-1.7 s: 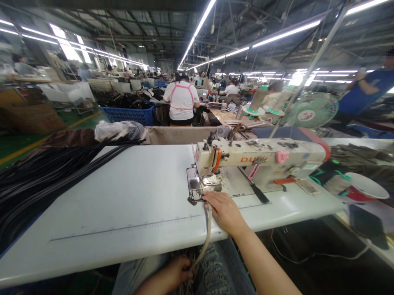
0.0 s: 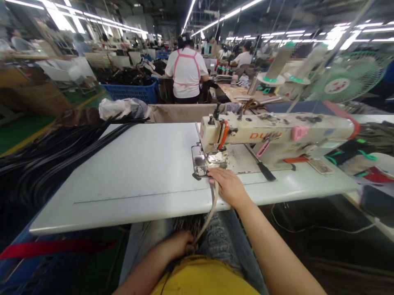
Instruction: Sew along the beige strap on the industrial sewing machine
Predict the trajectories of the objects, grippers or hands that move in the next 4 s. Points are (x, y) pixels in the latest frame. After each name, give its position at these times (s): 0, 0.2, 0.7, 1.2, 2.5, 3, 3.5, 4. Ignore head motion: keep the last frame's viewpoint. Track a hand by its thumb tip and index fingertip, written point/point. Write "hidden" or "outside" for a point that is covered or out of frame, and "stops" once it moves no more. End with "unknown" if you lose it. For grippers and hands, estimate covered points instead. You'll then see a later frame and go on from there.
beige strap: (216, 193) (216, 194) (216, 195) (216, 192) (216, 187) stops
left hand: (195, 252)/(193, 254) (194, 256)/(193, 260) (198, 233)/(205, 225) (151, 163)/(156, 157) (130, 157)/(134, 156) (126, 156)/(131, 155) (128, 155)/(133, 156) (129, 156)/(137, 156)

